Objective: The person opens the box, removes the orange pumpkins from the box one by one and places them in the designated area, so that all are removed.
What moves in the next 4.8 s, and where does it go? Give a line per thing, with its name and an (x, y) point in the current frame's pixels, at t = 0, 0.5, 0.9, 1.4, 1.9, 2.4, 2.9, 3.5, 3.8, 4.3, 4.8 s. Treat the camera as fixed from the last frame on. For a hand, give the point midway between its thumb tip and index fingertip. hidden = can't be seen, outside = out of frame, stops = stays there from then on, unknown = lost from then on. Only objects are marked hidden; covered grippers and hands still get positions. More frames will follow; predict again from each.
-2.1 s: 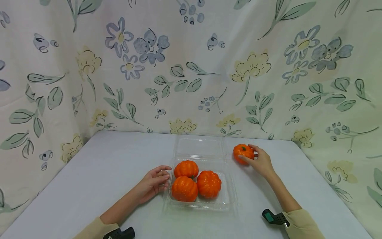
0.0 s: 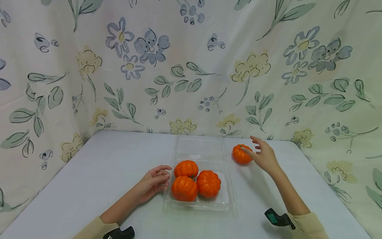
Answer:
small orange pumpkin: (208, 184) (208, 184) (208, 184) (208, 184) (208, 184) (208, 184) (208, 183) (210, 179) (212, 177) (214, 175) (218, 172)
right hand: (247, 143) (238, 147) (229, 152) (216, 163) (206, 174) (201, 182) (201, 182) (204, 178) (206, 176) (208, 173) (213, 170)

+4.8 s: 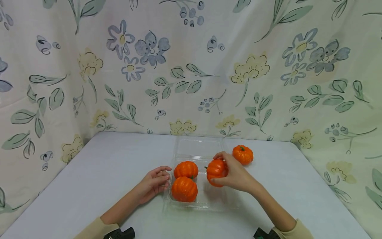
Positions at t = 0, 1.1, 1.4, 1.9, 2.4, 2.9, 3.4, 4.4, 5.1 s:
small orange pumpkin: (218, 173) (224, 167) (225, 165) (229, 162) (233, 158) (236, 157) (239, 156) (245, 155) (251, 152)
right hand: (213, 171) (219, 165) (223, 164) (226, 162) (231, 160) (233, 157) (236, 154) (243, 151) (250, 148)

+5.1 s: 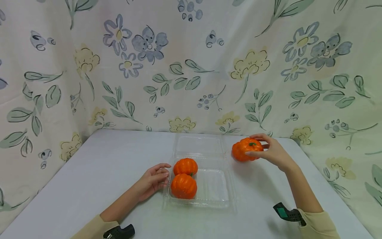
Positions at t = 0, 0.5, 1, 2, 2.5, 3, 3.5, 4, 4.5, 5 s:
small orange pumpkin: (250, 149) (255, 147) (261, 147) (267, 151) (267, 153) (267, 155) stops
right hand: (249, 145) (256, 143) (263, 142) (270, 147) (270, 150) (271, 152) (270, 153) (269, 152) (270, 148) (269, 142)

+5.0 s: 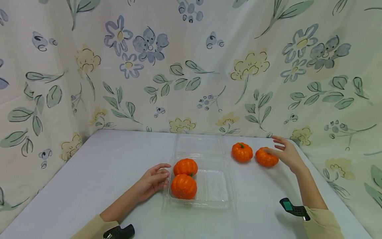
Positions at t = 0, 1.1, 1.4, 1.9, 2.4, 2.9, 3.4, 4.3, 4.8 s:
right hand: (269, 142) (238, 142) (231, 145) (219, 151) (211, 156) (201, 161) (191, 164) (184, 168) (187, 164)

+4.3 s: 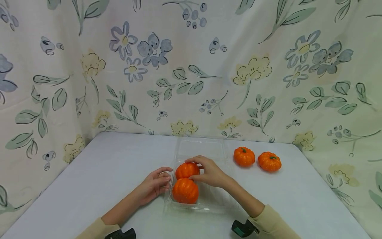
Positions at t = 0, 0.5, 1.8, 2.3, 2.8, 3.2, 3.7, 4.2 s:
small orange pumpkin: (187, 172) (189, 169) (193, 160) (198, 162) (203, 164) (208, 165) (212, 168) (217, 166)
right hand: (186, 171) (189, 167) (192, 156) (197, 158) (203, 157) (208, 156) (212, 158) (218, 157)

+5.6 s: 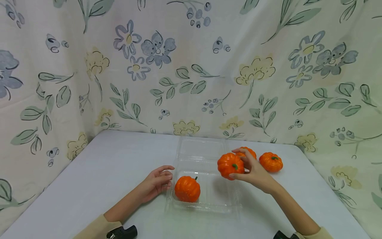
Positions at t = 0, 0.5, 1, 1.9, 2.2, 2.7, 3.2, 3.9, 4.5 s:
small orange pumpkin: (230, 166) (236, 167) (242, 168) (251, 172) (251, 173) (250, 175) stops
right hand: (232, 164) (237, 164) (244, 166) (254, 169) (254, 170) (253, 172) stops

